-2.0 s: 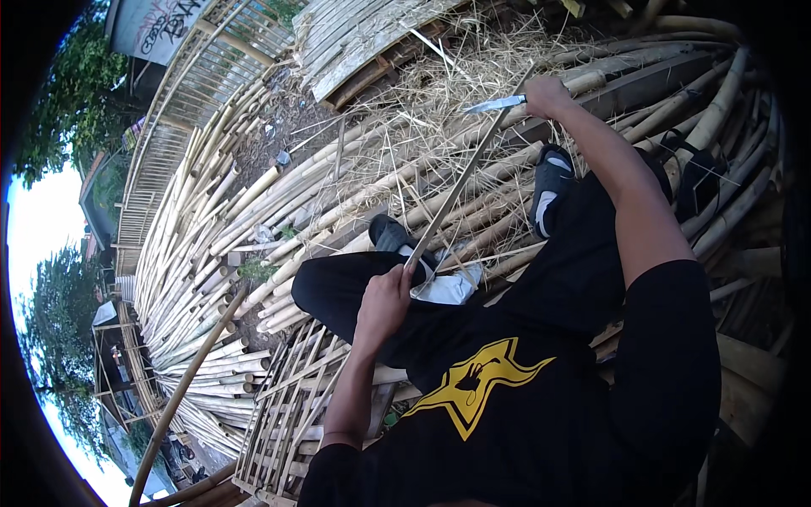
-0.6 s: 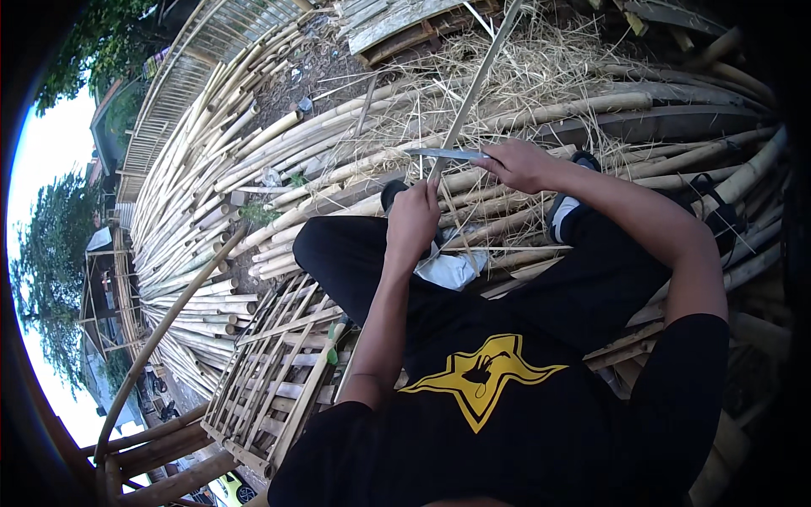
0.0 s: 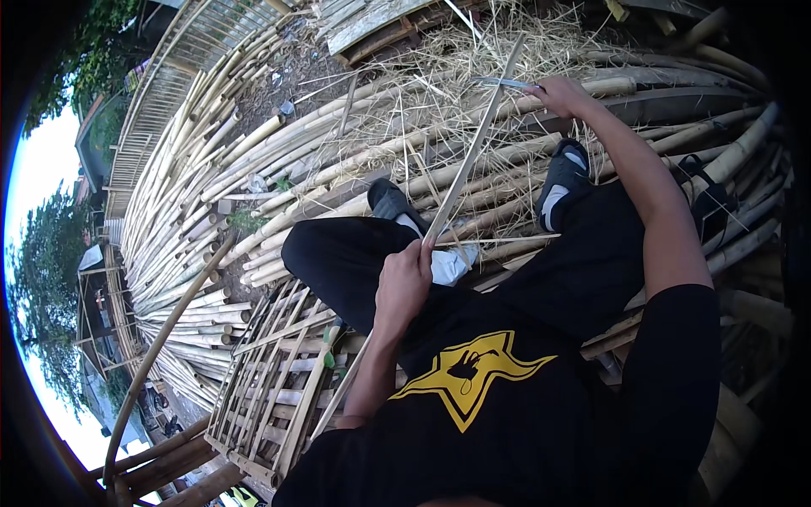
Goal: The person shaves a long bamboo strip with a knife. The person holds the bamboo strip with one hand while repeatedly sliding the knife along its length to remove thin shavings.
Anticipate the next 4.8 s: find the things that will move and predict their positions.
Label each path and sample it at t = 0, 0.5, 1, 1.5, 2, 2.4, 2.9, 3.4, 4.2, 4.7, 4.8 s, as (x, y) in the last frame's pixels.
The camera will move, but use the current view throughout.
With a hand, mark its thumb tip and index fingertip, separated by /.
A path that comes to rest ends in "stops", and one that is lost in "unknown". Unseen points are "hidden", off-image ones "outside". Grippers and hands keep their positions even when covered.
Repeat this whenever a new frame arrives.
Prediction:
long bamboo strip: (438, 223) (424, 202) (432, 217) (442, 217) (425, 215) (425, 208) (463, 213) (476, 221) (457, 205) (443, 198) (448, 200)
knife with black handle: (520, 85) (488, 94) (508, 91) (523, 93) (499, 98) (495, 91) (523, 92) (530, 105) (520, 87) (510, 78) (513, 79)
left hand: (429, 242)/(424, 257) (400, 268)/(397, 283) (400, 288)/(394, 302) (398, 299)/(391, 314) (390, 300)/(384, 315) (395, 289)/(390, 304) (422, 288)/(414, 304) (429, 299)/(419, 311) (416, 284)/(410, 299) (405, 279)/(401, 296) (409, 280)/(404, 298)
right hand: (525, 90)/(546, 99) (495, 95)/(518, 111) (513, 92)/(535, 98) (528, 95)/(551, 97) (508, 118)/(529, 115) (514, 102)/(520, 100) (544, 101)/(549, 98) (555, 103)/(559, 101) (538, 95)/(543, 93) (534, 87)/(537, 86) (534, 87)/(538, 86)

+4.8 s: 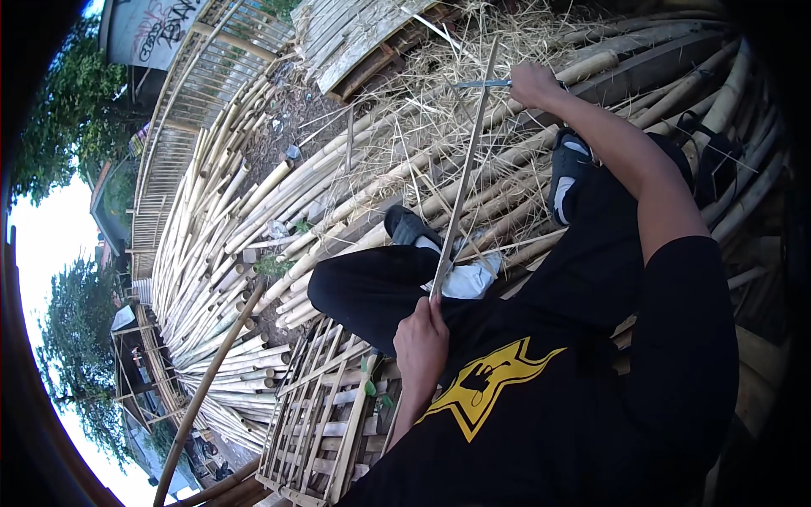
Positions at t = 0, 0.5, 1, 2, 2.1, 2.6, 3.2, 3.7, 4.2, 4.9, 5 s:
long bamboo strip: (457, 215) (485, 228) (347, 205) (425, 215) (430, 224) (407, 217) (422, 163) (438, 177) (432, 170) (446, 160) (444, 160)
knife with black handle: (498, 84) (528, 101) (564, 20) (458, 75) (478, 64) (487, 27) (437, 129) (443, 156) (434, 144) (456, 130) (457, 113)
left hand: (433, 299)/(431, 317) (455, 308)/(445, 325) (340, 297)/(343, 314) (398, 307)/(398, 322) (401, 319)/(400, 335) (396, 291)/(400, 313) (430, 167)/(438, 178) (447, 165)/(455, 173) (445, 156)/(450, 154) (455, 161)/(459, 175) (453, 161)/(459, 177)
right hand: (520, 87)/(524, 84) (551, 97)/(553, 92) (572, 28)/(579, 30) (472, 67)/(490, 73) (494, 61)/(511, 66) (492, 30)/(517, 45) (450, 129)/(478, 130) (455, 154)/(475, 152) (451, 142)/(476, 143) (469, 128)/(489, 126) (469, 112)/(492, 111)

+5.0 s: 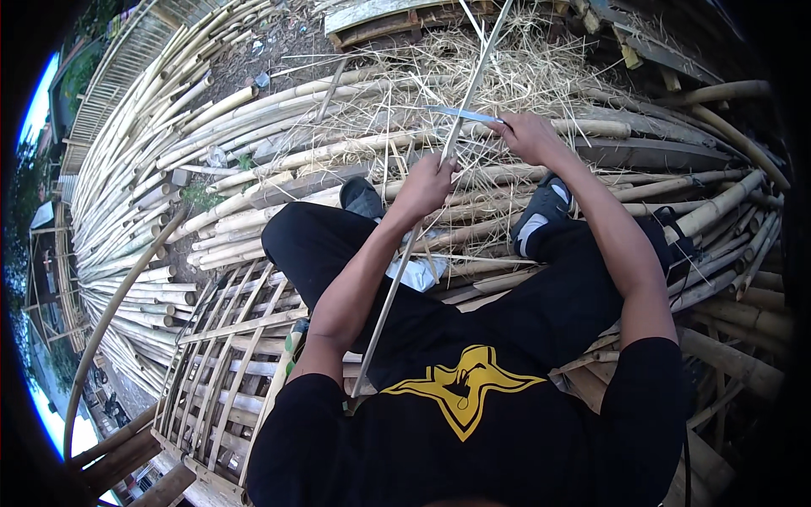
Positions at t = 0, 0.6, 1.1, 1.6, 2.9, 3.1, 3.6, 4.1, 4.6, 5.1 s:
long bamboo strip: (445, 157) (447, 174) (478, 176) (449, 156) (430, 228) (417, 229) (412, 254) (428, 217) (448, 215) (430, 202)
knife with black handle: (476, 117) (557, 78) (541, 77) (484, 101) (506, 106) (484, 120) (607, 48) (548, 68) (530, 41) (501, 31)
left hand: (454, 162)/(451, 180) (454, 175)/(460, 195) (486, 181)/(488, 197) (462, 148)/(466, 164) (430, 241)/(426, 260) (419, 243)/(415, 261) (414, 283)/(408, 299) (432, 225)/(433, 240) (459, 254)/(454, 263) (419, 256)/(426, 266)
right hand: (492, 122)/(510, 130) (541, 70)/(545, 95) (513, 73)/(527, 92) (492, 114)/(511, 131) (513, 110)/(532, 117) (480, 129)/(496, 151) (611, 80)/(612, 83) (552, 87)/(570, 103) (507, 41)/(513, 60) (469, 36)/(479, 52)

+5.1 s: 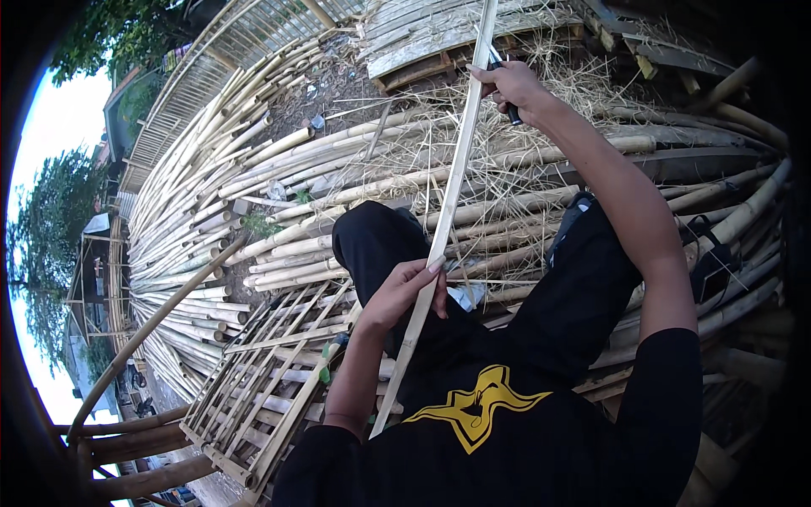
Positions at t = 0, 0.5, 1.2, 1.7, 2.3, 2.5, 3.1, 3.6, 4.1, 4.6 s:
long bamboo strip: (447, 215) (437, 202) (438, 221) (436, 225) (445, 244) (442, 246) (446, 231) (452, 243) (463, 249) (453, 238)
knife with black handle: (497, 61) (470, 95) (479, 126) (482, 138) (497, 153) (539, 112) (544, 91) (501, 141) (588, 101) (519, 126)
left hand: (437, 262)/(447, 275) (445, 139)/(467, 152) (455, 147)/(466, 168) (454, 150)/(470, 163) (470, 168)/(475, 183) (474, 174)/(478, 190) (477, 158)/(482, 172) (490, 157)/(491, 174) (504, 178)/(503, 193) (485, 154)/(489, 169)
right hand: (470, 69)/(482, 83) (445, 104)/(457, 114) (486, 143)/(512, 154) (493, 150)/(513, 157) (524, 154)/(532, 151) (559, 124)/(566, 125) (561, 108)/(570, 110) (524, 158)/(537, 159) (599, 120)/(606, 120) (543, 136)/(552, 137)

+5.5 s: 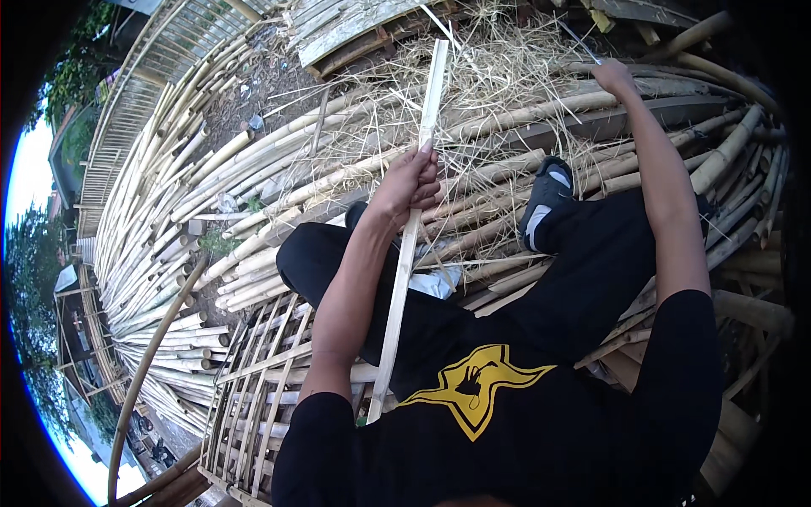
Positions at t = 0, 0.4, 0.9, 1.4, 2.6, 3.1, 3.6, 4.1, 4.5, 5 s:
long bamboo strip: (412, 228) (425, 231) (409, 232) (428, 231) (431, 233) (448, 239) (449, 230) (433, 234) (429, 231) (456, 223)
knife with black handle: (590, 53) (450, 111) (547, 63) (490, 50) (481, 68) (495, 37) (489, 40) (476, 51) (450, 102) (513, 52)
left hand: (431, 148)/(439, 162) (445, 144)/(451, 163) (426, 149)/(433, 165) (448, 144)/(455, 165) (452, 145)/(455, 167) (466, 153)/(474, 175) (458, 121)/(477, 137) (452, 124)/(464, 143) (446, 122)/(468, 137) (474, 115)/(493, 133)
right hand: (597, 70)/(606, 73) (481, 121)/(492, 120) (545, 73)/(557, 80) (461, 53)/(467, 62) (460, 65)/(479, 82) (474, 43)/(488, 51) (467, 45)/(483, 53) (460, 55)/(480, 75) (469, 104)/(495, 114) (491, 55)/(504, 72)

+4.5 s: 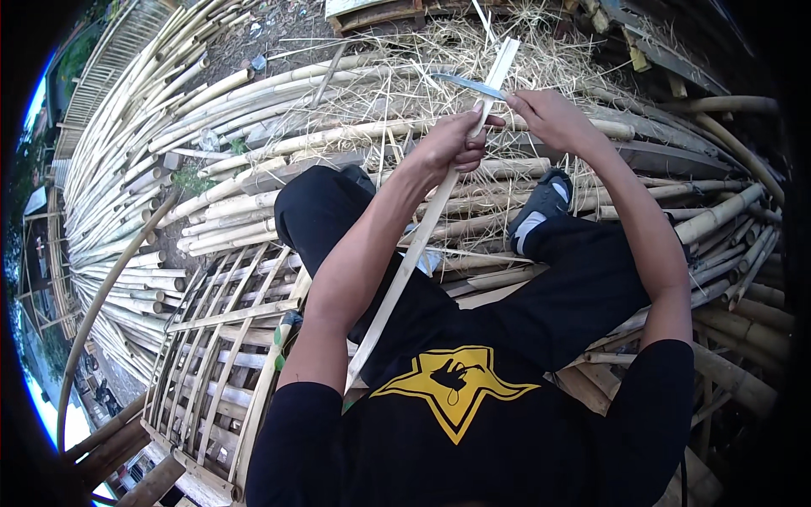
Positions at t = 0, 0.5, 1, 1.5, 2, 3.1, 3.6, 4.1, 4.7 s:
long bamboo strip: (433, 213) (463, 211) (457, 199) (431, 204) (425, 206) (426, 216) (406, 202) (423, 216) (434, 219)
knife with black handle: (488, 90) (565, 65) (549, 40) (483, 71) (489, 78) (488, 97) (607, 89) (488, 86) (529, 89)
left hand: (481, 109)/(498, 130) (513, 111)/(525, 134) (507, 97)/(524, 121) (480, 80)/(486, 103) (483, 83)/(490, 105) (482, 109)/(483, 120) (454, 83)/(456, 92) (480, 101)/(479, 115) (465, 103)/(473, 123)
right hand: (508, 98)/(527, 115) (543, 60)/(550, 80) (516, 37)/(533, 61) (497, 79)/(514, 94) (507, 91)/(523, 108) (503, 104)/(521, 118) (596, 87)/(612, 107) (512, 105)/(522, 105) (540, 103)/(545, 104)

